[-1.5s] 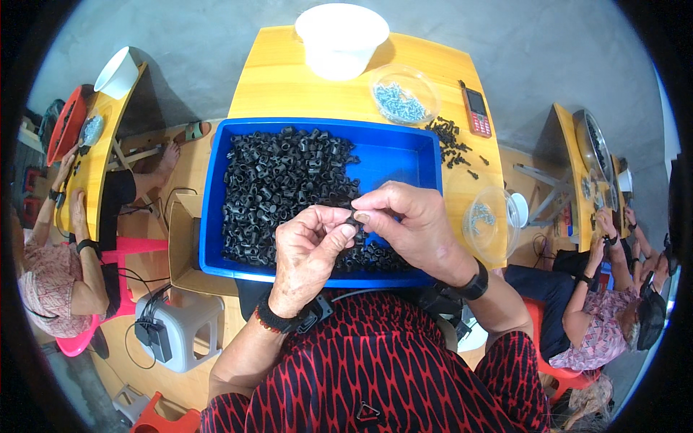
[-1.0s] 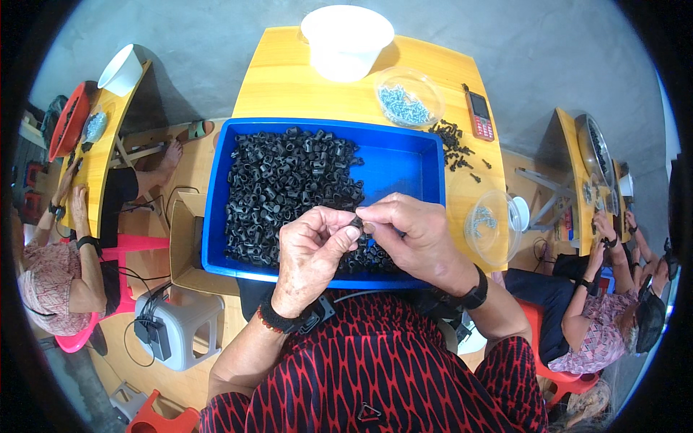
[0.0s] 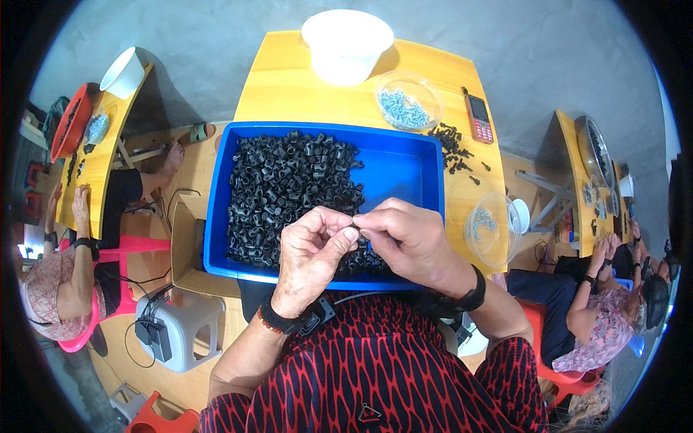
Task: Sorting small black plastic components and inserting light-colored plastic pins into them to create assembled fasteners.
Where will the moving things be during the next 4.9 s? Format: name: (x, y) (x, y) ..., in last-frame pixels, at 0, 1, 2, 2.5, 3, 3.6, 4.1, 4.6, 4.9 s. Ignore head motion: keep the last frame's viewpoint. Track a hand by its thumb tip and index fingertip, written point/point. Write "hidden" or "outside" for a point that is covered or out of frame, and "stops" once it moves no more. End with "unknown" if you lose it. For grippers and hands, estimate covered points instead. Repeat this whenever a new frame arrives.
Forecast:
black plastic housing: (354, 227) (355, 235) (163, 261) hidden hidden hidden hidden hidden hidden
black plastic housing: hidden hidden hidden (377, 219) (349, 266) (369, 235) (358, 224) (405, 222) (431, 221)
left hand: (354, 231)/(352, 225) (358, 242)/(357, 241) (159, 263)/(165, 256) (175, 253)/(169, 252) (345, 273)/(338, 258) (364, 229)/(366, 223) (354, 216)/(355, 215) (367, 222)/(369, 218) (445, 230)/(440, 234)
right hand: (367, 234)/(364, 221) (355, 253)/(365, 235) (369, 227)/(371, 219) (382, 225)/(386, 217) (365, 271)/(372, 262) (493, 242)/(501, 233) (494, 243)/(495, 238) (483, 234)/(480, 230) (500, 233)/(496, 227)

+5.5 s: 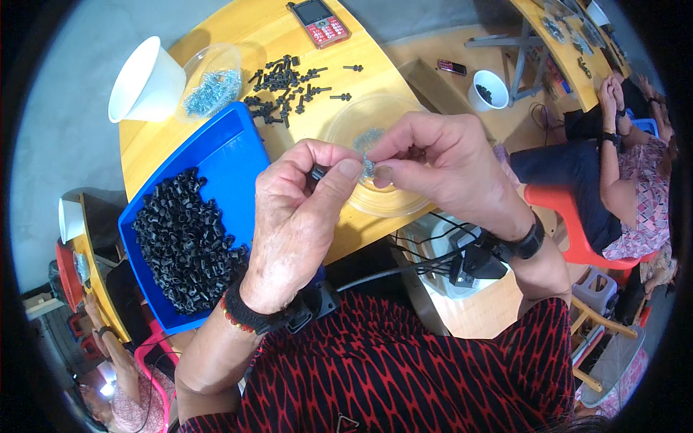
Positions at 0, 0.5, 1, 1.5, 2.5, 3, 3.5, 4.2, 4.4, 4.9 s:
black plastic housing: (317, 173) (332, 162) (330, 162) (317, 157) (266, 198) (221, 258) (230, 263) stops
left hand: (350, 162)/(355, 159) (371, 153)/(366, 160) (355, 152)/(351, 157) (359, 144)/(353, 155) (289, 184)/(294, 171) (241, 246)/(236, 234) (254, 251)/(248, 241) stops
right hand: (380, 167)/(377, 163) (388, 161)/(385, 157) (379, 164)/(385, 156) (386, 157)/(392, 148) (403, 172)/(396, 156) (404, 149)/(398, 141) (389, 170)/(383, 160) (416, 138)/(398, 135) (400, 141)/(391, 135) (402, 149)/(400, 139)

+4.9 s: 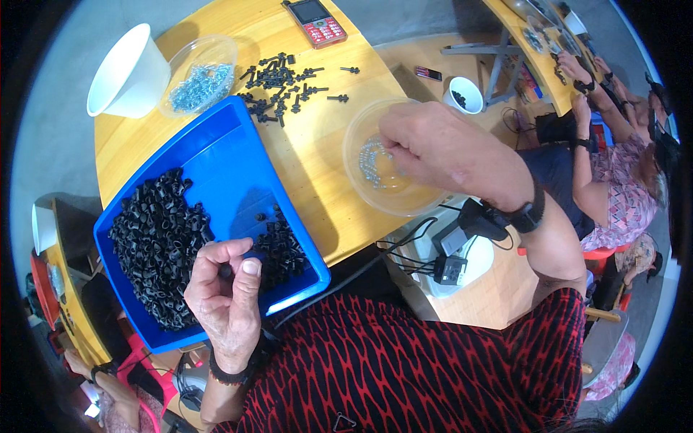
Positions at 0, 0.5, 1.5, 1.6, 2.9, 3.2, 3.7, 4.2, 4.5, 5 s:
black plastic housing: (225, 273) (218, 257) (219, 251) (219, 253) (217, 298) (221, 330) (211, 329) (226, 336) (211, 339) (210, 329)
small silver spring: hidden hidden hidden hidden (304, 261) (278, 328) (264, 332) (263, 345) (262, 354) (269, 337)
left hand: (253, 258)/(245, 248) (231, 255)/(225, 227) (227, 255)/(214, 233) (228, 255)/(214, 235) (214, 302)/(206, 282) (216, 335)/(211, 315) (208, 335)/(200, 317) (228, 342)/(218, 326) (206, 347)/(200, 322) (208, 335)/(200, 322)
right hand: (401, 150)/(398, 140) (384, 159)/(379, 153) (377, 166)/(379, 159) (379, 169)/(380, 161) (313, 264)/(300, 248) (289, 329)/(274, 320) (280, 331)/(269, 329) (273, 343)/(262, 341) (268, 352)/(257, 346) (280, 335)/(266, 331)

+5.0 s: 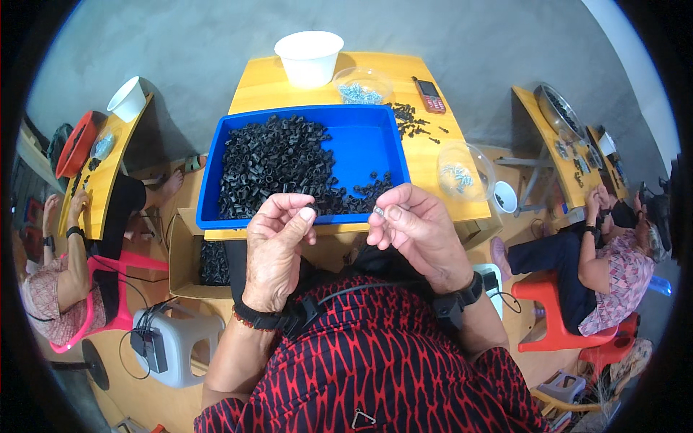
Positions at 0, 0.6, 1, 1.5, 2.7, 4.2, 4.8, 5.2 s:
black plastic housing: (313, 208) (326, 216) (324, 215) (329, 219) (349, 232) (261, 187) (273, 191) (290, 195)
small silver spring: (380, 211) (389, 200) (392, 204) (388, 204) (356, 231) hidden hidden hidden
left hand: (309, 210)/(307, 201) (318, 218)/(316, 212) (317, 217)/(320, 206) (325, 221)/(325, 209) (345, 235)/(345, 227) (257, 191)/(254, 186) (272, 194)/(268, 188) (289, 199)/(290, 189)
right hand: (392, 208)/(382, 204) (403, 198)/(391, 188) (401, 202)/(387, 190) (396, 204)/(385, 196) (361, 234)/(360, 223) (453, 193)/(442, 182) (394, 169)/(384, 166) (373, 172)/(363, 171)

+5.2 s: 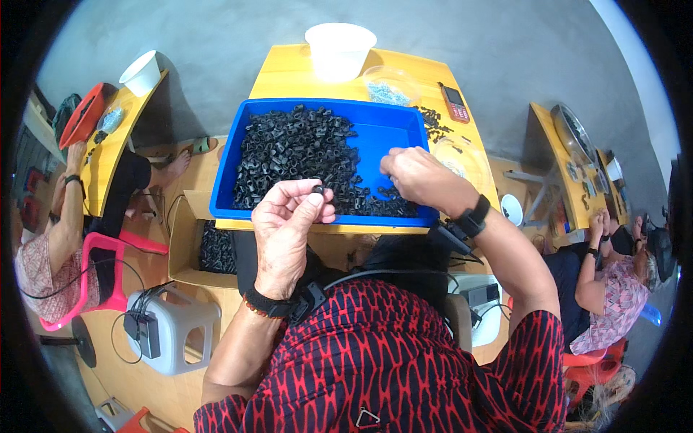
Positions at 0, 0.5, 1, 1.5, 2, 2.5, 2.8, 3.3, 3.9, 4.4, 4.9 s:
black plastic housing: (317, 191) (350, 212) (359, 217) (359, 216) (361, 218) (358, 219) (358, 214) (363, 219) hidden hidden hidden
small black plastic insert: hidden (376, 197) (365, 210) (363, 213) (364, 216) hidden hidden hidden hidden hidden hidden
left hand: (316, 195)/(317, 184) (349, 216)/(350, 207) (357, 223)/(358, 214) (357, 222)/(355, 216) (358, 226)/(360, 218) (355, 223)/(357, 215) (354, 220)/(354, 216) (361, 222)/(359, 218) (364, 228)/(364, 228) (181, 189)/(183, 187) (178, 211)/(159, 224)
right hand: (397, 175)/(387, 172) (382, 199)/(372, 185) (371, 217)/(366, 200) (372, 220)/(366, 207) (376, 223)/(368, 211) (372, 222)/(362, 210) (368, 231)/(364, 200) (362, 239)/(374, 223) (361, 243)/(364, 210) (384, 174)/(380, 163) (358, 191)/(351, 182)

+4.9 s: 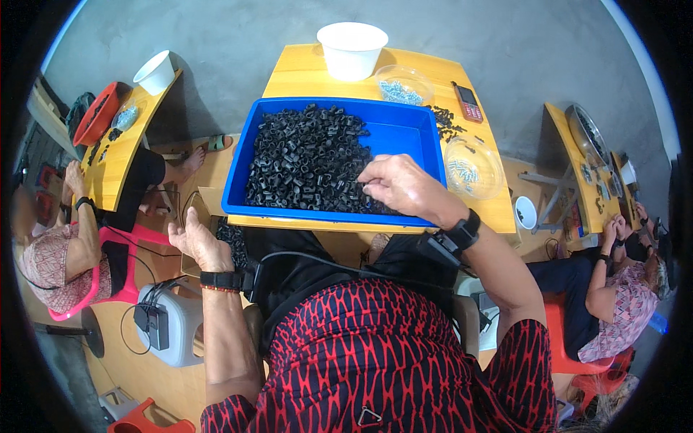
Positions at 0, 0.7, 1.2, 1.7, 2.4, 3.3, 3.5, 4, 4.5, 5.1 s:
black plastic housing: hidden (354, 216) (338, 194) (337, 196) (335, 196) (344, 195) (351, 201) (351, 204) (367, 216) (372, 222)
small silver spring: hidden hidden hidden hidden hidden (453, 169) (428, 179) (407, 197) (394, 211) (379, 220)
left hand: (191, 207)/(173, 220) (350, 217)/(341, 203) (334, 194)/(338, 186) (333, 196)/(335, 188) (330, 196)/(334, 189) (338, 195)/(342, 189) (347, 201)/(351, 195) (345, 204)/(349, 199) (362, 217)/(366, 209) (366, 225)/(369, 216)
right hand: (370, 190)/(362, 181) (365, 221)/(357, 212) (463, 164)/(460, 159) (460, 135)/(455, 130) (459, 170)/(460, 169) (456, 176)/(459, 170) (434, 180)/(429, 161) (412, 199)/(402, 187) (403, 212)/(395, 201) (386, 224)/(385, 214)

